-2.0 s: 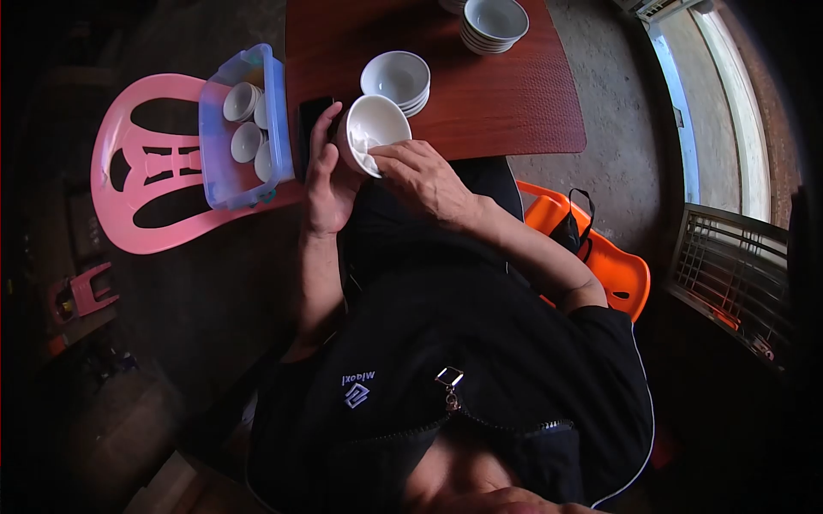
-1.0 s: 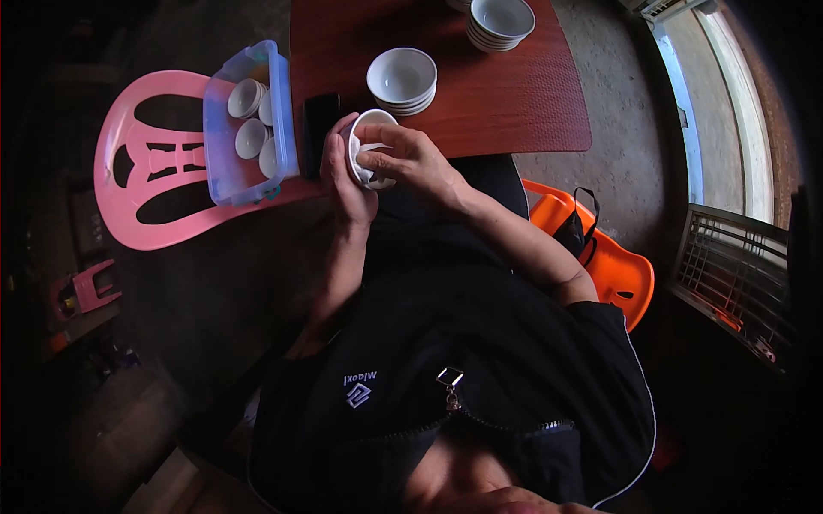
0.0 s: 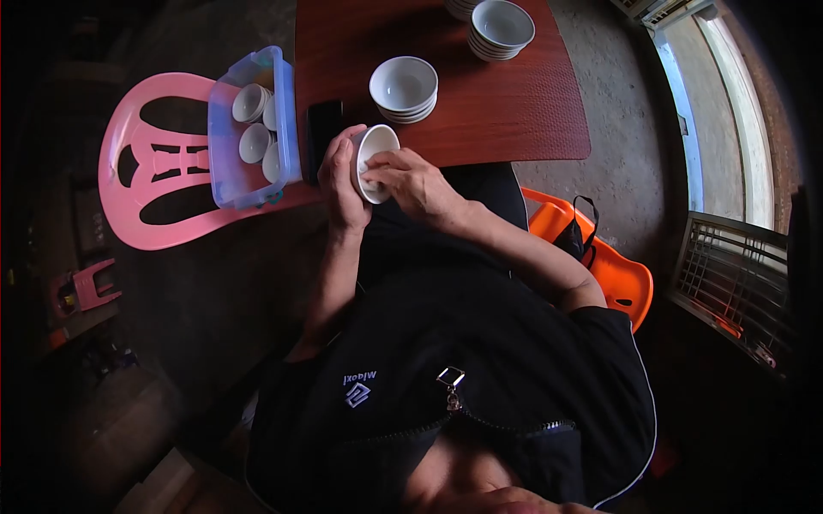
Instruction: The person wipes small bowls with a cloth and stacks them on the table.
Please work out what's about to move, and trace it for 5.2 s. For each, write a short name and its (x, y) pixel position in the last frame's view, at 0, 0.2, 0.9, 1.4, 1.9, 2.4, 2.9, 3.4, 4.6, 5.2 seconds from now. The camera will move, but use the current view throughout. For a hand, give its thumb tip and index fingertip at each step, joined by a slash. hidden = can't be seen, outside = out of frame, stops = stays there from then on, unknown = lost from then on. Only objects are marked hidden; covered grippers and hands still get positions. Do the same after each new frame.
small white bowl: (375, 161) (375, 152) (373, 146) (380, 161) (382, 160) (390, 182) (394, 172) (391, 166) (405, 176) (409, 178)
white wiping cloth: (372, 184) (366, 189) (364, 186) (365, 166) (367, 146) (370, 126) (394, 140) hidden hidden hidden
left hand: (336, 143)/(361, 127) (329, 142)/(356, 123) (345, 156)/(347, 123) (352, 149)/(373, 131) (358, 151)/(368, 130) (354, 146)/(384, 136) (388, 161)/(389, 137) (401, 182)/(391, 134) (394, 177)/(393, 132) (399, 185)/(405, 140)
right hand: (387, 190)/(366, 174) (383, 202)/(358, 173) (376, 195)/(361, 177) (369, 188)/(366, 169) (376, 192)/(364, 179) (395, 169)/(363, 142) (407, 146)/(398, 118) (419, 143)/(409, 118) (410, 149)/(379, 124) (416, 156)/(383, 124)

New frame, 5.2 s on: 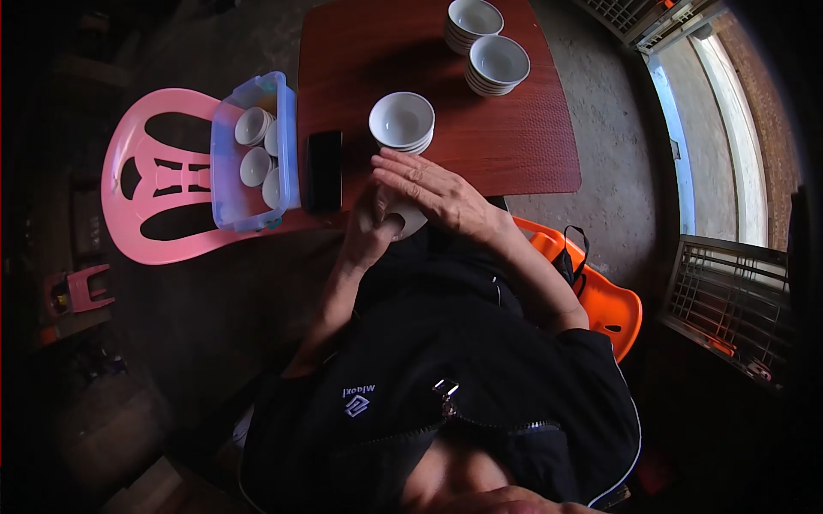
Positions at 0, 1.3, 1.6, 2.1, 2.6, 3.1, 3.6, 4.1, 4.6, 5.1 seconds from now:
small white bowl: (404, 213) (403, 196) (405, 188) (404, 184) (400, 184) (416, 210) (398, 193) (403, 203) (409, 206) (410, 181)
white wiping cloth: hidden (424, 179) (422, 186) (416, 193) (413, 194) (443, 184) (479, 161) (395, 163) (382, 221) (464, 181)
left hand: (394, 220)/(401, 177) (403, 225)/(408, 167) (411, 214)/(398, 156) (411, 214)/(397, 155) (403, 215)/(395, 155) (378, 207)/(398, 199) (344, 197)/(371, 175) (405, 221)/(411, 217) (409, 229)/(413, 226) (373, 200)/(384, 167)
right hand: (412, 193)/(381, 164) (420, 186)/(414, 157) (420, 181)/(420, 172) (418, 171)/(416, 174) (411, 174)/(398, 182) (420, 178)/(422, 154) (487, 158)/(483, 121) (396, 182)/(391, 132) (400, 218)/(374, 197) (458, 197)/(459, 139)

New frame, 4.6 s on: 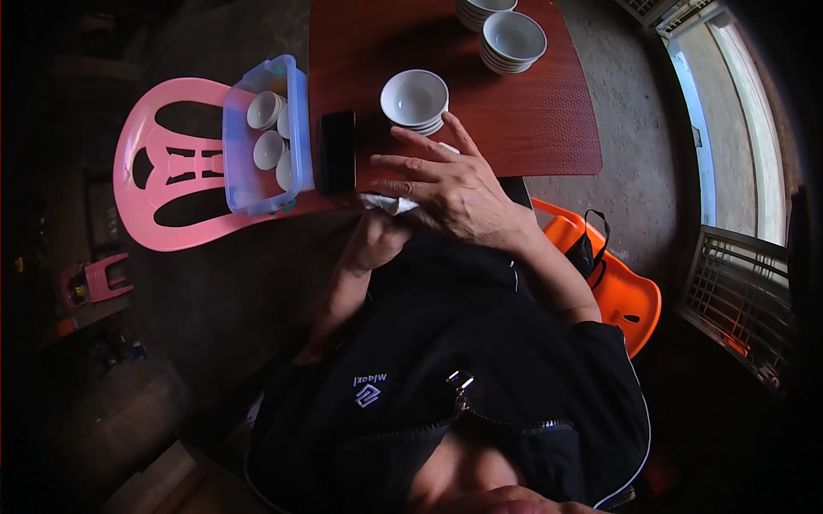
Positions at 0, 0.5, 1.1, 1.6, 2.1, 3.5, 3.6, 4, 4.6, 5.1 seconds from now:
small white bowl: (422, 186) (422, 160) (439, 202) (419, 163) (415, 171) (260, 147) stops
white wiping cloth: (392, 202) (477, 159) (421, 158) (447, 145) (434, 143) (492, 205) (500, 209) (501, 206) (484, 148) (470, 154)
left hand: (422, 210)/(426, 207) (383, 180)/(395, 146) (421, 209)/(431, 196) (392, 174)/(404, 144) (374, 174)/(401, 148) (273, 148)/(272, 147) (276, 151)/(275, 151) (277, 153)/(277, 153) (444, 171)/(433, 150) (462, 154)/(458, 138)
right hand: (411, 198)/(384, 177) (471, 176)/(472, 115) (425, 171)/(405, 167) (443, 155)/(464, 94) (419, 161)/(424, 122) (505, 202)/(486, 200) (505, 198)/(486, 201) (508, 191)/(489, 196) (507, 127)/(467, 113) (505, 150)/(470, 148)

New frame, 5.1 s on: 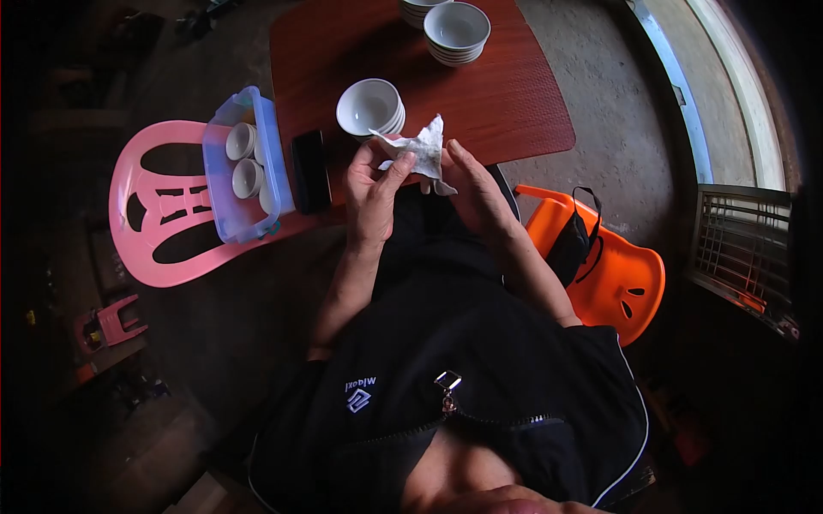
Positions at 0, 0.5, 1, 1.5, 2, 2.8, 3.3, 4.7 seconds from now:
small white bowl: (368, 107) (368, 107) (368, 107) (368, 107) (368, 107) (368, 107) (362, 103) (397, 174)
white wiping cloth: (418, 152) (414, 156) (419, 161) (427, 163) (419, 190) (437, 155) (455, 111) (432, 148)
left hand: (409, 154)/(404, 139) (393, 157)/(400, 144) (394, 171)/(390, 142) (400, 174)/(403, 156) (375, 169)/(387, 182) (400, 170)/(392, 140) (373, 117)/(371, 111) (364, 184)/(378, 174)
right hand: (452, 140)/(419, 146) (439, 160)/(425, 149) (462, 138)/(421, 144) (435, 170)/(421, 161) (457, 204)/(435, 198) (454, 151)/(437, 135) (473, 111)/(463, 92) (410, 129)/(402, 128)

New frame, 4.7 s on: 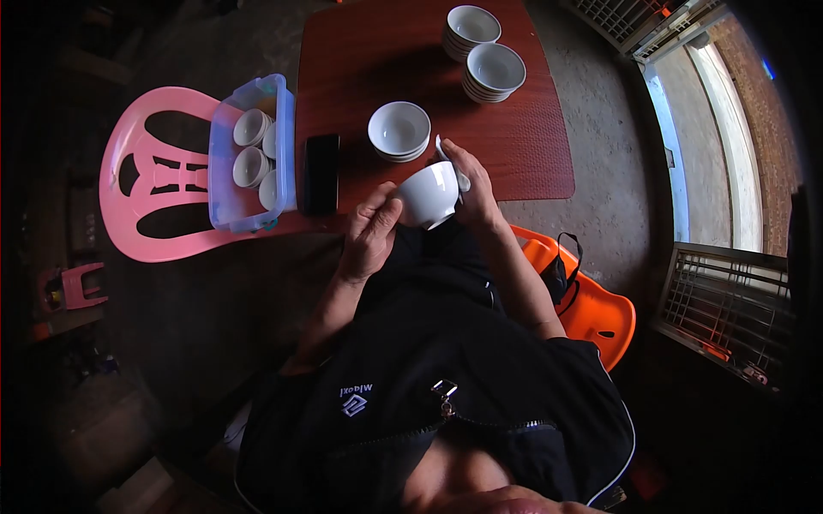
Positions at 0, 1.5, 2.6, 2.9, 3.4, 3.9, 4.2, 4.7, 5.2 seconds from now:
small white bowl: (427, 195) (421, 186) (418, 188) (417, 189) (418, 212) (420, 208) (419, 196) (423, 204) (427, 200)
white wiping cloth: (458, 177) (444, 153) (449, 177) (451, 184) (430, 195) (404, 183) (455, 194) (457, 203) (453, 191)
left hand: (396, 199)/(411, 192) (413, 208)/(418, 200) (414, 206)/(417, 200) (388, 192)/(392, 186) (411, 217)/(412, 211) (410, 212)/(412, 201) (388, 201)/(394, 184) (397, 205)/(400, 196) (409, 194)/(415, 192)
right hand: (442, 156)/(432, 152) (442, 151)/(426, 137) (413, 177)/(408, 171) (462, 162)/(430, 150) (426, 166)/(427, 186) (409, 175)/(424, 186) (460, 160)/(437, 166) (454, 165)/(447, 190) (433, 171)/(432, 162)

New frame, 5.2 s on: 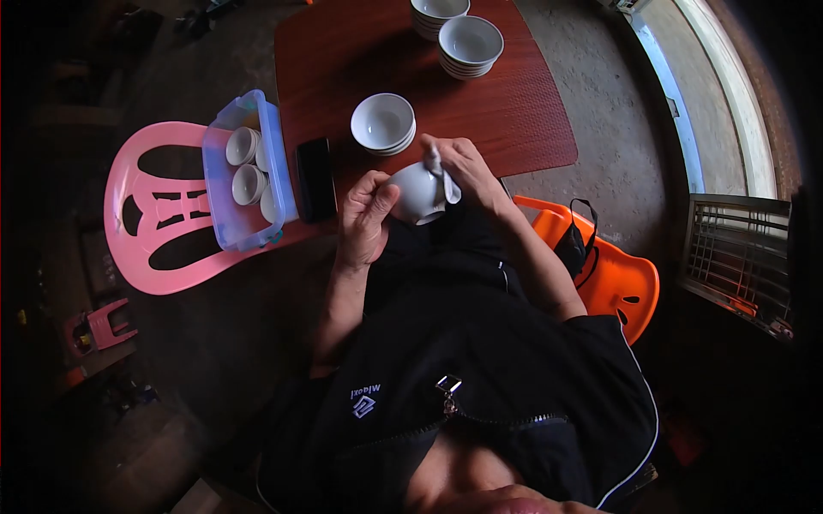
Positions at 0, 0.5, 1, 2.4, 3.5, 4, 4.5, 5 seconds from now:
small white bowl: (417, 193) (417, 183) (410, 179) (413, 186) (418, 169) (418, 172) (411, 165) (419, 184)
white wiping cloth: (444, 177) (449, 167) (419, 159) (452, 166) (461, 151) (458, 154) (448, 150) (456, 173)
left hand: (396, 190)/(403, 187) (391, 179)/(395, 178) (386, 175)/(393, 176) (388, 185)/(389, 192) (382, 178)/(390, 172) (391, 178)/(398, 172) (389, 179)/(397, 173) (403, 188)/(401, 189)
right hand: (419, 161)/(418, 152) (437, 131)/(426, 159) (421, 137)/(412, 146) (436, 132)/(426, 159) (454, 112)/(432, 142) (452, 116)/(425, 148) (445, 123)/(409, 120) (440, 138)/(427, 154)

